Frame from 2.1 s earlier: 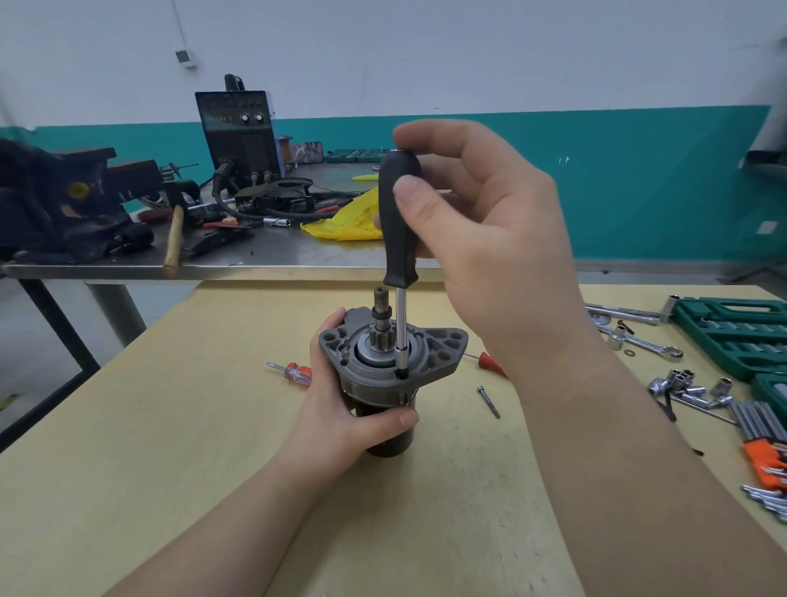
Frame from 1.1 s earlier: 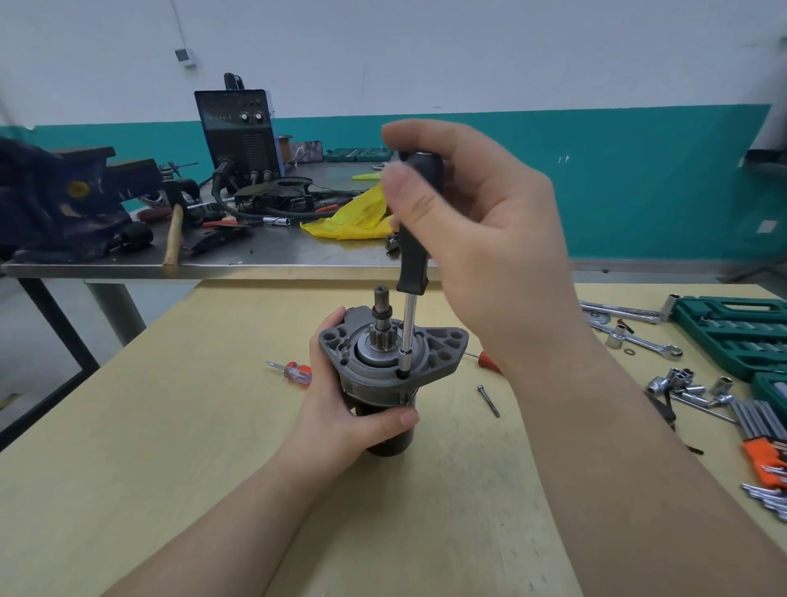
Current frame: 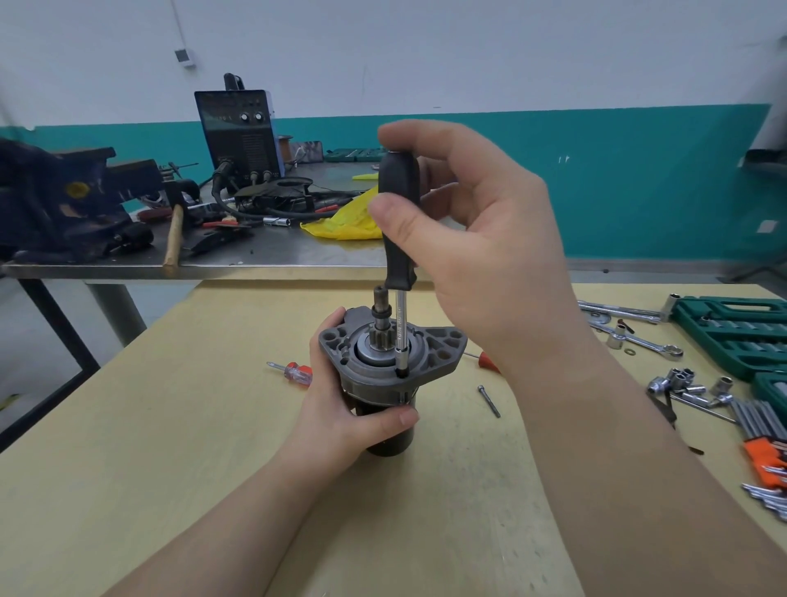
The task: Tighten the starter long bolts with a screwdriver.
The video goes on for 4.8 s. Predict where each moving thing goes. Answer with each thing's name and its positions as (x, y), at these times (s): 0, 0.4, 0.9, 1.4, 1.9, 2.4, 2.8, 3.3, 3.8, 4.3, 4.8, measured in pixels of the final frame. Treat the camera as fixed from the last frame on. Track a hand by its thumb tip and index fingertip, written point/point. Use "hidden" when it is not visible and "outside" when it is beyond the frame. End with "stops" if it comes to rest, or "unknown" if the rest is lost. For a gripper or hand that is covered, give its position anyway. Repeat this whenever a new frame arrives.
right hand: (379, 198)/(380, 143) (377, 195)/(382, 147) (392, 195)/(381, 146) (406, 197)/(391, 151) (373, 200)/(380, 148) (383, 201)/(393, 142) (386, 198)/(378, 142) (393, 196)/(377, 146) (379, 205)/(397, 158) (406, 208)/(383, 159) (391, 223)/(389, 194)

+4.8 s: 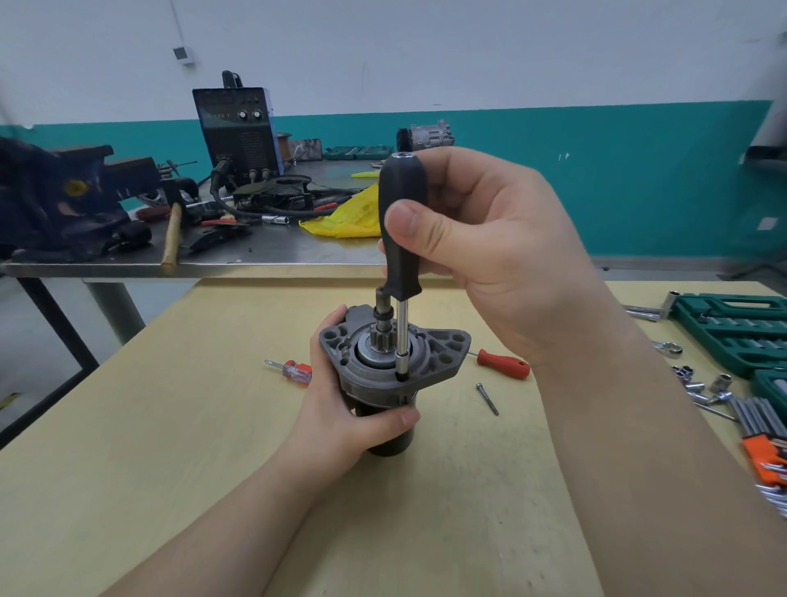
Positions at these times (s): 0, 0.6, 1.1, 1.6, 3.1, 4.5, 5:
black-handled screwdriver: (402, 261) (407, 264) (416, 262) (411, 260) (404, 251) (380, 274) (399, 280)
left hand: (411, 412)/(356, 309) (415, 417)/(350, 311) (426, 417)/(349, 313) (421, 417)/(348, 313) (418, 409)/(342, 313) (422, 407)/(388, 346) (396, 408)/(381, 342)
right hand: (386, 219)/(383, 189) (361, 195)/(406, 187) (375, 187)/(425, 183) (370, 196)/(404, 187) (388, 338)/(393, 340) (375, 293)/(377, 310) (397, 297)/(406, 315)

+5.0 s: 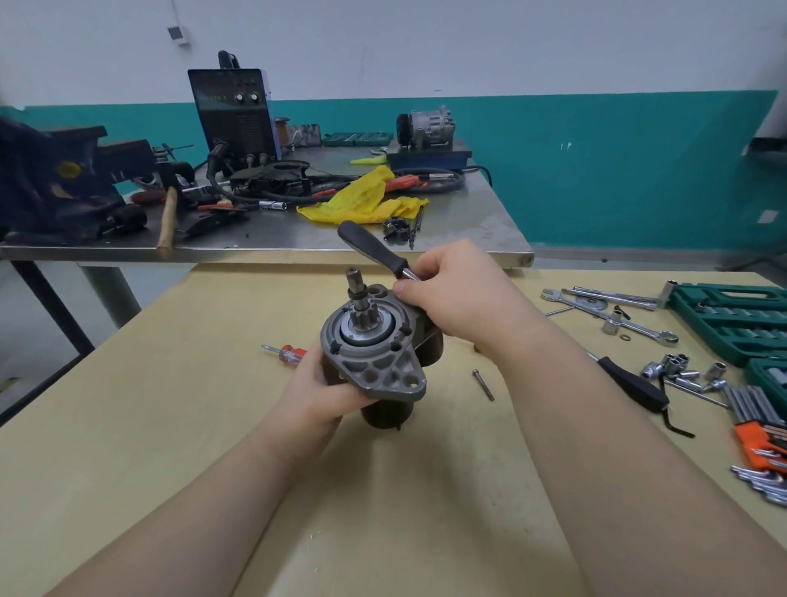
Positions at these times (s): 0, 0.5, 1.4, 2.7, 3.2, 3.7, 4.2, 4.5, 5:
starter motor: (381, 351) (380, 348) (374, 351) (363, 353) (365, 351) (366, 352) stops
black-handled screwdriver: (396, 263) (410, 273) (410, 296) (435, 399) (438, 406) stops
long bolt: (483, 384) (483, 384) (483, 384) (483, 384) (486, 390) (481, 385) (486, 391) (492, 391) (428, 279)
left hand: (392, 392)/(378, 327) (398, 367)/(380, 317) (385, 370)/(380, 323) (378, 386)/(386, 330) (381, 385)/(385, 331) stops
right hand: (395, 281)/(403, 299) (401, 281)/(419, 302) (432, 306)/(427, 315) (448, 366)/(444, 373) (484, 374)/(481, 363) (475, 358)/(473, 355) (485, 385)/(466, 364) (484, 373)/(469, 368) (433, 259)/(420, 248)

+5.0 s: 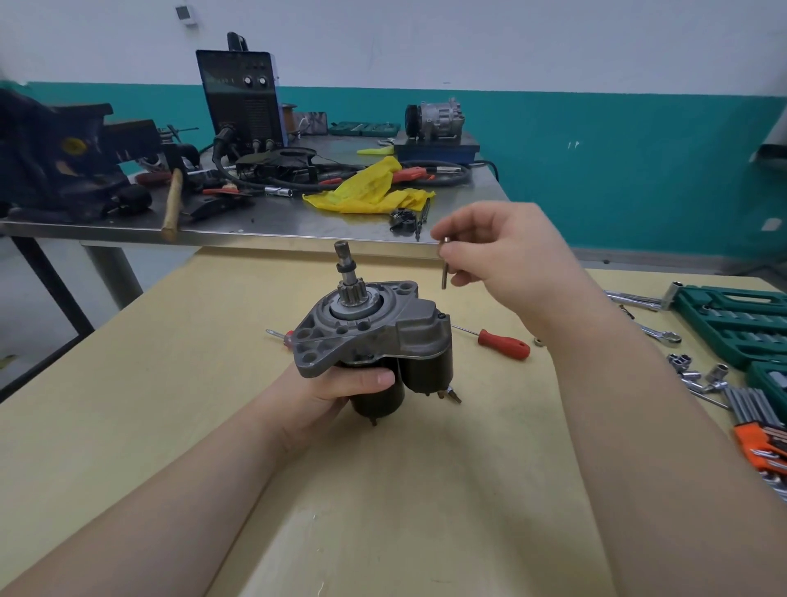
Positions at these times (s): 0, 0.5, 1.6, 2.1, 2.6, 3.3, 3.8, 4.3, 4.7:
starter motor: (379, 340) (382, 342) (375, 348) (375, 350) (377, 350) (369, 339) (365, 337) (373, 338) (400, 344)
black-handled screwdriver: (449, 393) (449, 393) (449, 393) (449, 393) (449, 393) (449, 393) (462, 392) (479, 146) hidden
long bolt: (445, 265) (386, 283) (366, 327) (367, 327) (368, 328) (347, 320) (342, 319) (355, 322) (402, 330)
left hand: (393, 374)/(397, 321) (392, 368)/(400, 323) (388, 366)/(395, 326) (389, 367)/(400, 323) (392, 367)/(402, 324) (379, 352)/(384, 313) (373, 348)/(373, 306) (388, 342)/(380, 303) (419, 360)/(404, 315)
right hand: (445, 248)/(433, 236) (390, 252)/(389, 246) (364, 313)/(349, 311) (366, 310)/(353, 314) (366, 311)/(370, 316) (437, 332)/(438, 337) (433, 363)/(435, 369) (478, 174)/(474, 169) (412, 182)/(415, 168)

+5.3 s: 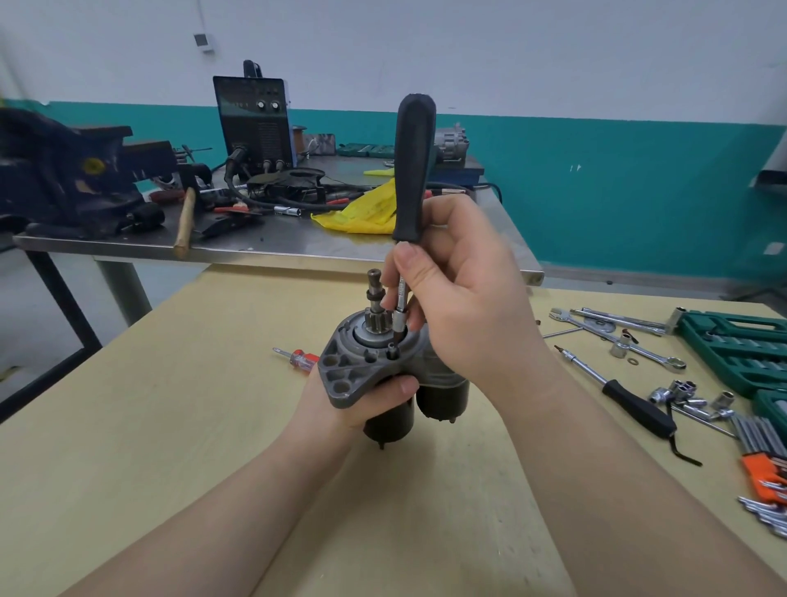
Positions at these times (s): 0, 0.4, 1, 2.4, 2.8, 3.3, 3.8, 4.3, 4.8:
starter motor: (393, 367) (394, 367) (394, 368) (397, 369) (400, 372) (404, 364) (401, 368) (410, 371) (398, 368)
black-handled screwdriver: (408, 222) (409, 225) (406, 227) (400, 229) hidden (404, 155) (441, 189) (443, 210) (436, 207)
long bolt: (392, 353) (393, 354) (392, 353) (401, 355) (405, 357) (414, 351) (407, 353) (419, 360) (403, 356)
left hand: (404, 367)/(400, 335) (409, 375)/(404, 339) (412, 375)/(405, 341) (415, 372)/(411, 341) (420, 387)/(407, 344) (436, 387)/(389, 335) (425, 393)/(397, 349) (431, 404)/(413, 377) (424, 401)/(409, 354)
right hand: (400, 242)/(398, 230) (398, 240)/(397, 227) (393, 244)/(393, 221) (385, 228)/(394, 171) (383, 238)/(407, 125) (412, 155)/(385, 88) (424, 170)/(416, 87) (421, 177)/(415, 96) (429, 168)/(427, 96)

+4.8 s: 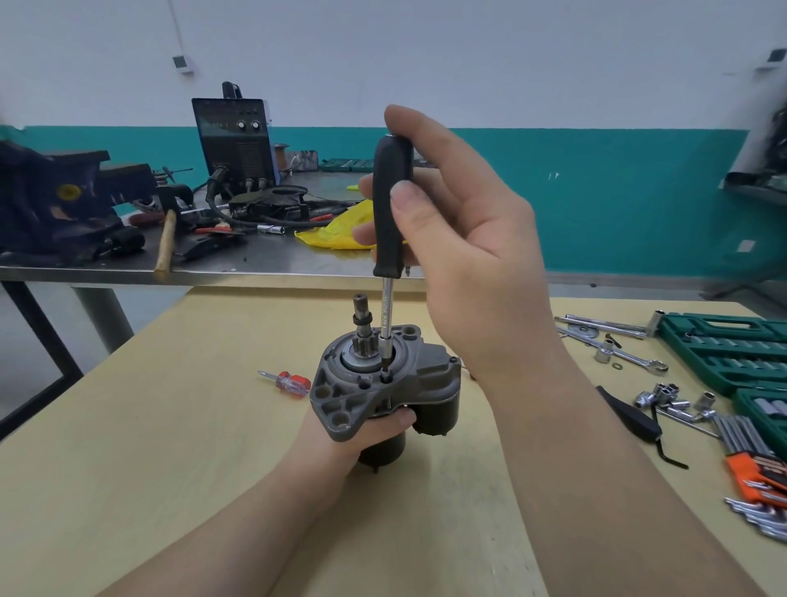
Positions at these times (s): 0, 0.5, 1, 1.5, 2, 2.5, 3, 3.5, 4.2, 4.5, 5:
long bolt: (386, 378) (381, 377) (392, 380) (398, 382) (399, 383) (393, 382) (396, 384) stops
left hand: (411, 421)/(395, 373) (407, 409)/(394, 367) (408, 426)/(393, 375) (414, 431)/(402, 381) (415, 424)/(390, 380) (412, 425)/(386, 383) (414, 439)/(392, 377) (417, 426)/(391, 377) (414, 426)/(391, 375) (405, 431)/(388, 374) (414, 427)/(395, 378)
right hand: (401, 193)/(395, 125) (398, 197)/(391, 127) (399, 197)/(400, 122) (386, 199)/(398, 121) (383, 207)/(411, 117) (370, 209)/(396, 115) (373, 212)/(392, 123) (375, 207)/(393, 129) (394, 205)/(401, 130) (417, 189)/(400, 137) (412, 196)/(399, 138)

